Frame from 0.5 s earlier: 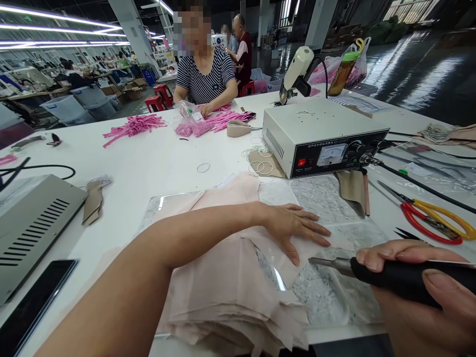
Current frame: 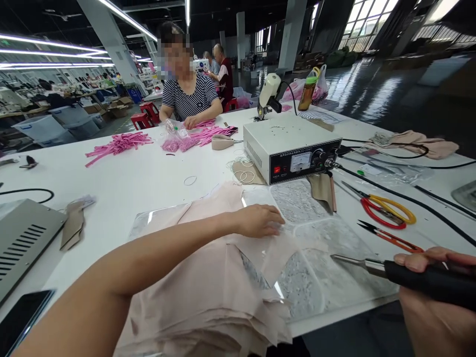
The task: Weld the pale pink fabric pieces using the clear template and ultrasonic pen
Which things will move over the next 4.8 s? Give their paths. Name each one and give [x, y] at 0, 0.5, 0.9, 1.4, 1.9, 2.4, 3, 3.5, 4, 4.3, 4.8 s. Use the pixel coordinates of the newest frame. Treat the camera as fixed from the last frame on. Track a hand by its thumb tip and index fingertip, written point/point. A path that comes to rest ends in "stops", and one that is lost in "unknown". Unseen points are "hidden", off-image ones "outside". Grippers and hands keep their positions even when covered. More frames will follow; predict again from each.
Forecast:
black ultrasonic pen: [383, 279] [430, 304] stops
pale pink fabric piece: [260, 248] [254, 254] [215, 245] [193, 227] [212, 218] [211, 211] hidden hidden hidden hidden hidden
pale pink fabric piece: hidden hidden hidden [188, 289] [188, 289] [205, 244] [203, 222] stops
pale pink fabric piece: hidden hidden hidden hidden hidden hidden [193, 286] [193, 286] [239, 253] [247, 253] [248, 251]
left hand: [278, 237]/[285, 229] [261, 236]/[260, 237] [220, 229]/[231, 229] [168, 263]/[171, 261] [198, 211]/[199, 211] [203, 233]/[210, 231] [195, 230]/[203, 224] [225, 205]/[228, 192] [275, 236]/[269, 237] [296, 242]/[285, 240] [293, 239]/[287, 234]

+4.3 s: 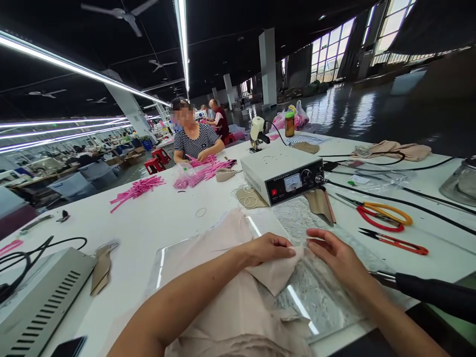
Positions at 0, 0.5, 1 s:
pale pink fabric piece: [262, 276] [263, 272] [269, 285]
right hand: [306, 245]/[306, 239] [297, 253]/[293, 260] [298, 253]/[297, 262]

